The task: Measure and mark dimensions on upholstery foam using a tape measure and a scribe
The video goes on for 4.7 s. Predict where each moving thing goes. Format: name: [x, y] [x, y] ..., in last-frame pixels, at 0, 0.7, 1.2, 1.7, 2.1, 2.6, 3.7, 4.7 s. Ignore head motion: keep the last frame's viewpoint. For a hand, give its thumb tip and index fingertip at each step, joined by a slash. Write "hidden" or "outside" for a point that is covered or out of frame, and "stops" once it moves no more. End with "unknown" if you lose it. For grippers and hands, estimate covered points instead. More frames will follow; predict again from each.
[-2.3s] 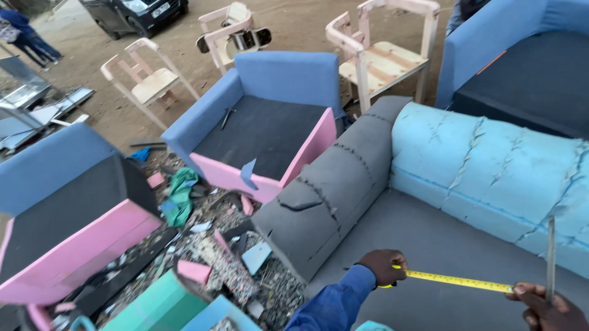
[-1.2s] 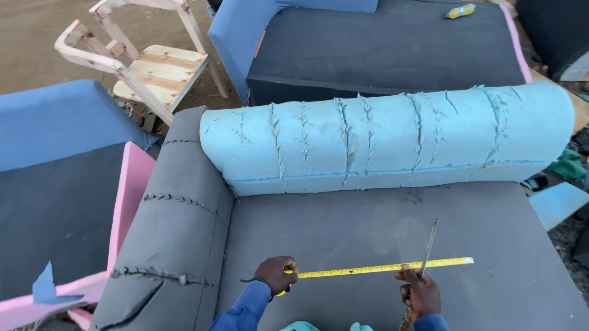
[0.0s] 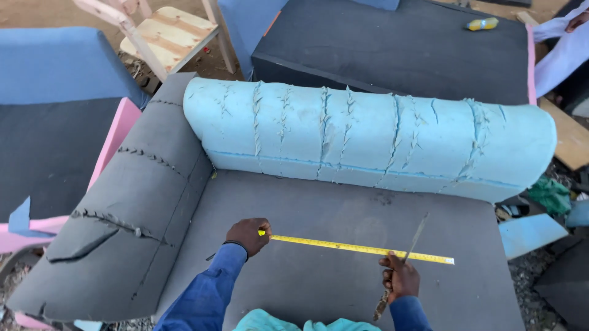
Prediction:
yellow tape measure: [354, 248] [360, 246] [438, 245] [423, 222] [438, 202] [450, 201] [454, 197] [456, 198]
metal scribe blade with wrapped handle: [403, 263] [376, 260] [462, 257] [457, 255] [458, 249] hidden [497, 215] [499, 215]
left hand: [268, 235]/[269, 236] [313, 235]/[312, 232] [388, 239]/[387, 239] [381, 219]/[383, 219] [399, 199]/[399, 199] [413, 200]/[410, 199] [422, 194]/[422, 193] [426, 197]/[430, 191]
right hand: [392, 251]/[387, 257] [368, 249]/[363, 255] [451, 247]/[451, 254] [458, 244]/[445, 254] [455, 245]/[445, 257] unknown

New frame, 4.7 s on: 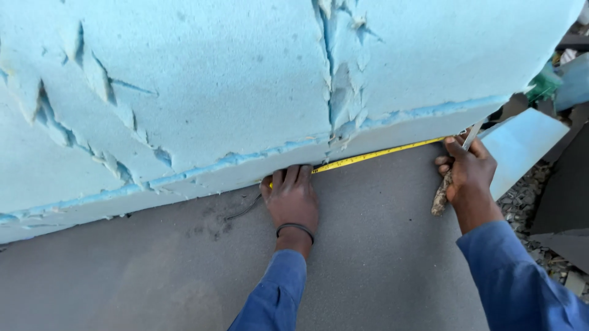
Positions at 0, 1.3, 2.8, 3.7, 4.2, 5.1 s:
metal scribe blade with wrapped handle: [459, 159] [480, 221] [372, 233] [379, 253] [380, 252] [391, 274]
right hand: [450, 139]/[461, 131] [480, 227]/[480, 202] [356, 222]/[339, 187] [358, 231]/[337, 198] [359, 232]/[337, 198] [391, 301]/[388, 285]

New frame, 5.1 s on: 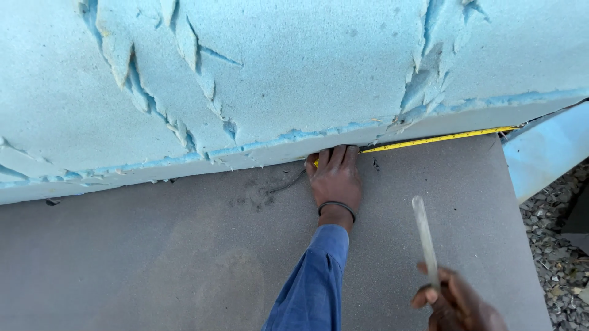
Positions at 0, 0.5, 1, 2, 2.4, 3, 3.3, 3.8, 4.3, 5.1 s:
yellow tape measure: [428, 141] [426, 143] [426, 143] [299, 178] [297, 175] [293, 176] [287, 178] [289, 177] [287, 177] [280, 169]
metal scribe blade with wrapped handle: [430, 259] [404, 273] [401, 267] [406, 272] [408, 270] [297, 255] [258, 260] [261, 256] [266, 263] [251, 266]
left hand: [350, 164]/[354, 148] [352, 168]/[354, 150] [352, 168]/[356, 150] [223, 191]/[227, 186] [222, 189]/[225, 184] [223, 191]/[223, 184] [220, 190]/[221, 184] [223, 191]/[225, 187] [222, 187]/[223, 184] [217, 186]/[216, 187]
right hand: [428, 285]/[424, 269] [405, 290]/[405, 303] [403, 285]/[404, 301] [402, 281]/[414, 296] [403, 280]/[416, 294] [295, 271]/[296, 223] [246, 247]/[243, 207] [243, 229]/[243, 203] [243, 239]/[244, 213] [229, 231]/[232, 201]

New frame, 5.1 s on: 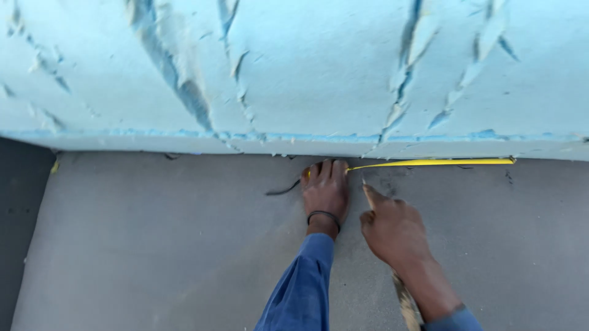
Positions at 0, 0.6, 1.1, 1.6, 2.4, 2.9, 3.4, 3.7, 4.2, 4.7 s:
yellow tape measure: [420, 163] [426, 164] [428, 162] [425, 168] [421, 162] [421, 160] [402, 181] [349, 173] [293, 160] [286, 159]
metal scribe blade with wrapped handle: [387, 250] [385, 262] [377, 245] [394, 268] [392, 267] [394, 269] [393, 268] [394, 265] [400, 261] [401, 265]
left hand: [346, 168]/[341, 169] [345, 170]/[339, 168] [345, 168]/[340, 170] [350, 170]/[349, 167] [342, 166]/[343, 159] [339, 169]/[344, 158] [319, 172]/[322, 173] [272, 171]/[278, 171] [223, 163]/[225, 157] [220, 161]/[224, 156]
right hand: [368, 213]/[365, 185] [378, 242]/[371, 214] [366, 200]/[367, 183] [391, 278]/[396, 266] [388, 280]/[396, 264] [388, 281]/[398, 264] [388, 280]/[397, 265] [389, 281]/[399, 265] [394, 275]/[405, 262] [395, 275]/[407, 264]

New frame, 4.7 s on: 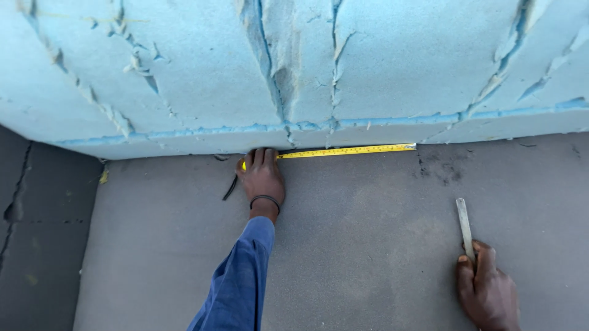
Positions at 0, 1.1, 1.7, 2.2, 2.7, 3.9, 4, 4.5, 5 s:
metal scribe blade with wrapped handle: [468, 248] [471, 246] [471, 248] [475, 242] [474, 243] [317, 236] [319, 244] [324, 252] [428, 216]
right hand: [465, 259]/[473, 247] [465, 263]/[473, 250] [466, 259]/[475, 248] [472, 259]/[478, 248] [471, 258]/[472, 250] [297, 200]/[299, 181] [298, 208]/[298, 188] [314, 223]/[311, 192] [419, 216]/[434, 203]

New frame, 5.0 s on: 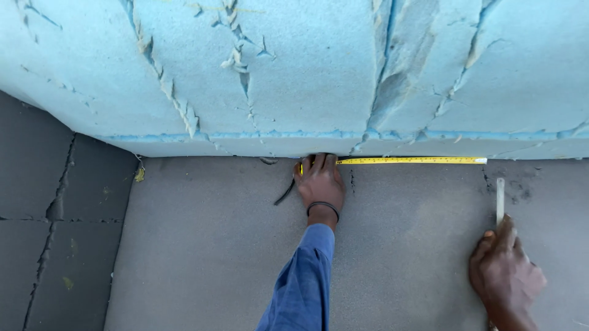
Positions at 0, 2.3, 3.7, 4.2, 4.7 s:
yellow tape measure: [402, 160] [281, 158] [269, 159] [268, 157] [275, 164]
metal scribe blade with wrapped handle: [499, 234] [429, 225] [245, 225] [297, 265] [341, 298]
left hand: [333, 169]/[333, 160] [216, 158]/[217, 158] [212, 159]/[212, 158] [211, 160]/[214, 157] [209, 168]/[212, 167]
right hand: [491, 234]/[504, 221] [426, 243]/[430, 222] [223, 192]/[228, 173] unknown

